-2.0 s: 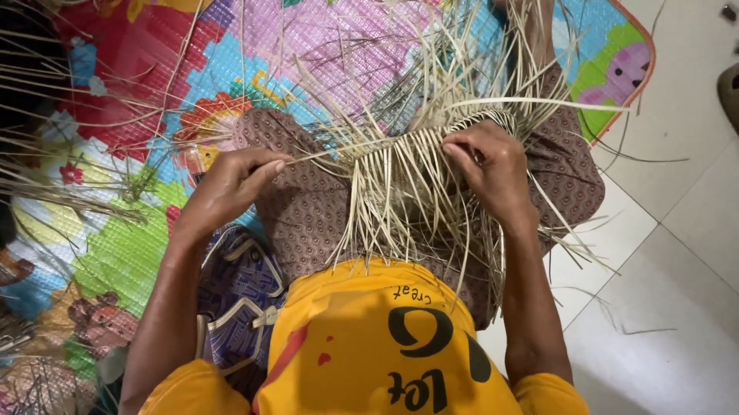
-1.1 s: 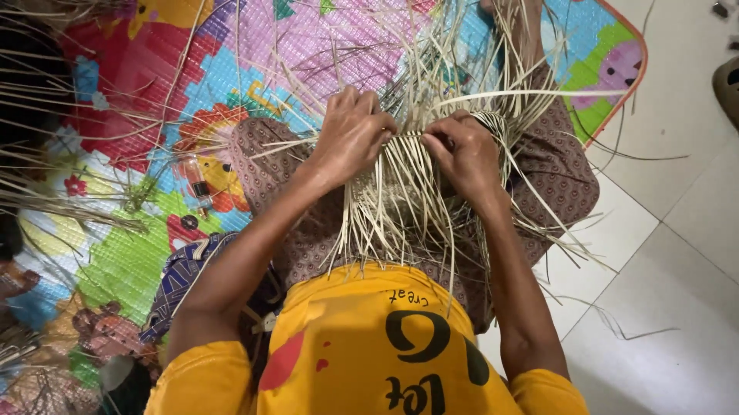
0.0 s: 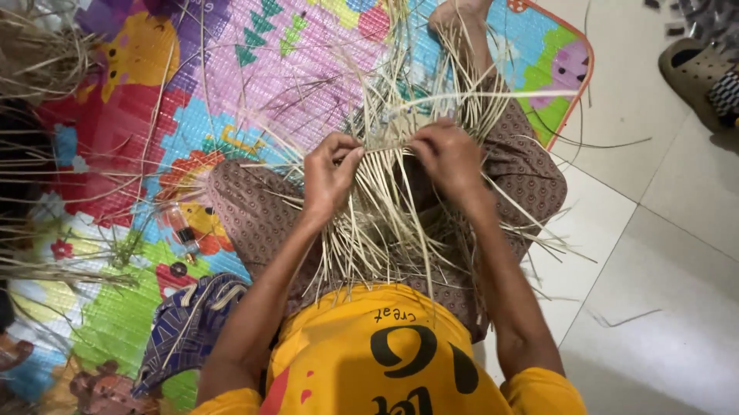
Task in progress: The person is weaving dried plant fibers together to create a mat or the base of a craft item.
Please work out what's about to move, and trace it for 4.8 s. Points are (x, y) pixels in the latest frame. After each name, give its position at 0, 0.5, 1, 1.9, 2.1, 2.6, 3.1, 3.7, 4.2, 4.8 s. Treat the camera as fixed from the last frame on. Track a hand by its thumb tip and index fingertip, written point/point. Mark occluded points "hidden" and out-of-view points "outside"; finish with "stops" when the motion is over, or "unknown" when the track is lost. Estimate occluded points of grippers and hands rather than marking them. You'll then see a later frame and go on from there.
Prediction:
partly woven straw basket: (393, 190) (392, 194) (391, 200) (402, 201) (402, 202) (406, 205) (407, 202) (407, 200) (407, 199) (414, 191)
left hand: (362, 152)/(360, 145) (364, 158)/(360, 138) (378, 161)/(372, 148) (403, 162)/(383, 156) (408, 162)/(387, 155) (404, 167)/(391, 152) (421, 168)/(385, 139) (405, 165)/(405, 160) (418, 156)/(409, 155) (420, 170)/(406, 162)
right hand: (418, 144)/(421, 139) (422, 154)/(421, 146) (385, 154)/(390, 151) (414, 155)/(409, 157) (420, 158)/(417, 158) (425, 162)/(430, 160) (412, 191)/(412, 188) (468, 121)/(454, 128) (419, 176)/(421, 172) (433, 191)/(427, 194)

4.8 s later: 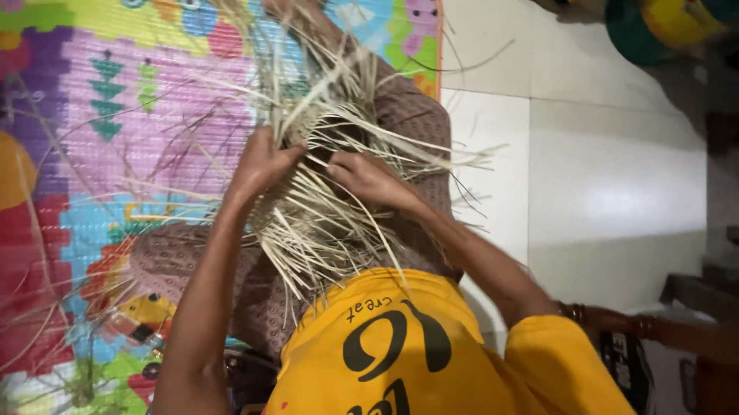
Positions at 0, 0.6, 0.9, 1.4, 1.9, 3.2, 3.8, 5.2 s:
partly woven straw basket: (318, 179) (331, 182) (325, 179) (319, 187) (308, 198) (314, 187) (297, 202) (301, 207)
left hand: (311, 158)/(297, 158) (307, 155)/(281, 150) (313, 165)/(284, 170) (294, 162)/(284, 155) (290, 163)/(282, 155) (299, 147)/(279, 122) (261, 168)/(253, 168) (278, 177)/(274, 178)
right hand: (332, 170)/(332, 176) (479, 186)/(476, 202) (498, 185)/(493, 202) (503, 190)/(500, 207) (537, 162)/(532, 162) (323, 169)/(319, 180) (316, 160)/(304, 164) (291, 178)/(282, 161)

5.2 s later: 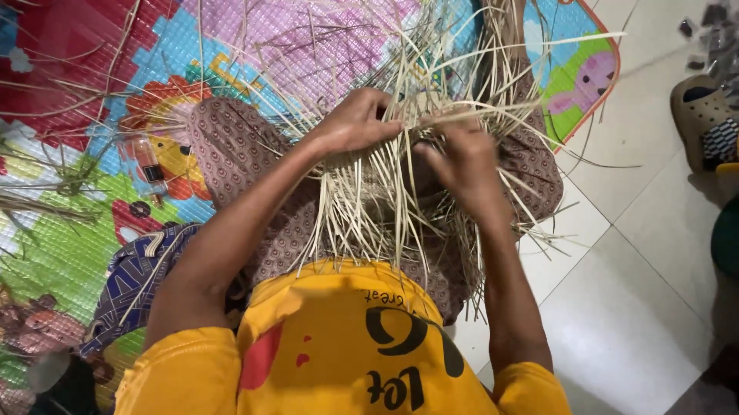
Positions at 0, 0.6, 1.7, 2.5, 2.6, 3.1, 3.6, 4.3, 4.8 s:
left hand: (402, 131)/(393, 127) (401, 131)/(392, 128) (414, 122)/(403, 110) (406, 127)/(405, 112) (406, 124)/(407, 106) (405, 127)/(393, 126) (411, 144)/(394, 135) (418, 125)/(398, 111) (421, 130)/(405, 130)
right hand: (413, 142)/(423, 122) (404, 126)/(408, 120) (417, 126)/(436, 106) (407, 133)/(411, 128) (408, 130)/(412, 120) (409, 145)/(411, 138) (420, 115)/(421, 109) (417, 141)/(415, 139) (447, 99)/(448, 94)

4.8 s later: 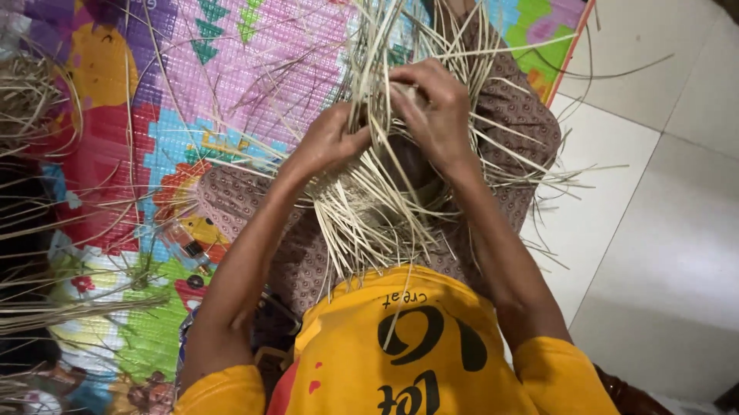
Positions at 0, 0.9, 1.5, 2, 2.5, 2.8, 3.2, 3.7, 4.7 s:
left hand: (376, 128)/(367, 133) (377, 138)/(374, 124) (378, 138)/(377, 137) (381, 136)/(377, 136) (376, 131)/(375, 132) (373, 136)/(373, 135) (374, 127)/(375, 126) (374, 126)/(374, 124) (390, 70)/(365, 88)
right hand: (390, 87)/(389, 83) (381, 136)/(390, 128) (389, 133)/(386, 109) (379, 116)/(383, 107) (397, 147)/(399, 144) (384, 113)/(390, 114) (402, 115)/(410, 112) (394, 127)/(391, 133) (418, 222)/(386, 204)

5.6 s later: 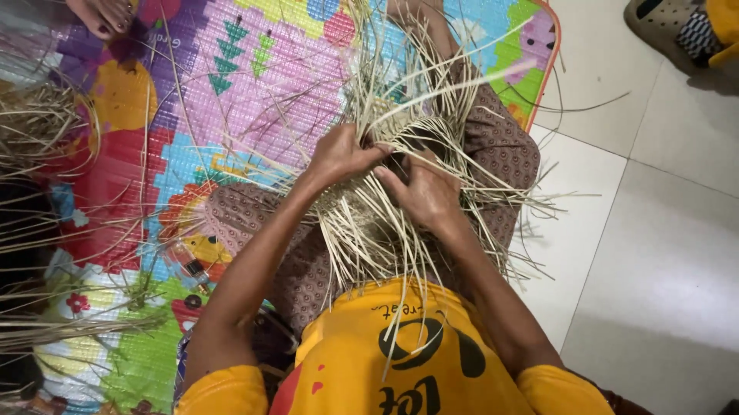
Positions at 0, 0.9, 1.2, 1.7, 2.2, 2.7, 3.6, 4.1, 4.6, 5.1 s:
left hand: (389, 151)/(366, 151) (389, 151)/(382, 145) (388, 146)/(376, 133) (384, 129)/(348, 128) (278, 43)/(294, 63) (329, 111)/(310, 92) (361, 168)/(352, 173) (354, 173)/(346, 181) (324, 142)/(324, 140) (354, 182)/(348, 183)
right hand: (378, 170)/(401, 173) (479, 315)/(481, 309) (597, 209)/(570, 219) (363, 212)/(374, 189) (538, 147)/(552, 147) (430, 174)/(444, 161) (393, 191)/(383, 181) (391, 182)/(384, 173) (395, 185)/(383, 181) (392, 185)/(380, 180)

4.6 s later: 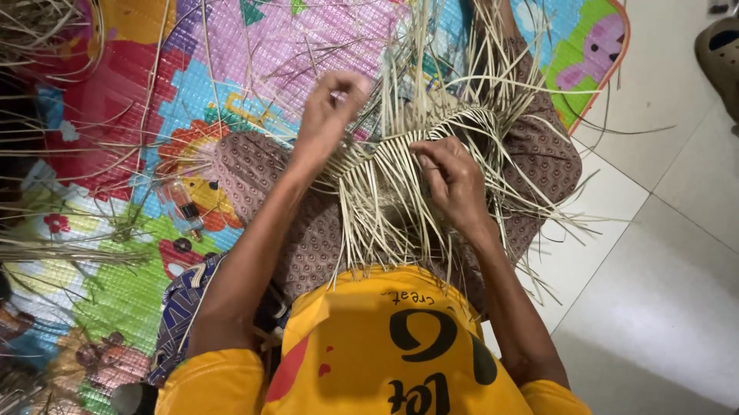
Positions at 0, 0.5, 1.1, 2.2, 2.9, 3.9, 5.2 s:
left hand: (368, 92)/(365, 89) (381, 142)/(374, 142) (384, 141)/(378, 144) (388, 145)/(389, 145) (386, 138)/(386, 137) (398, 137)/(404, 125) (405, 132)/(403, 122)
right hand: (426, 157)/(415, 150) (425, 157)/(413, 148) (414, 151)/(415, 137) (399, 141)/(400, 138) (401, 113)/(405, 102) (409, 119)/(409, 103) (411, 131)/(415, 117)

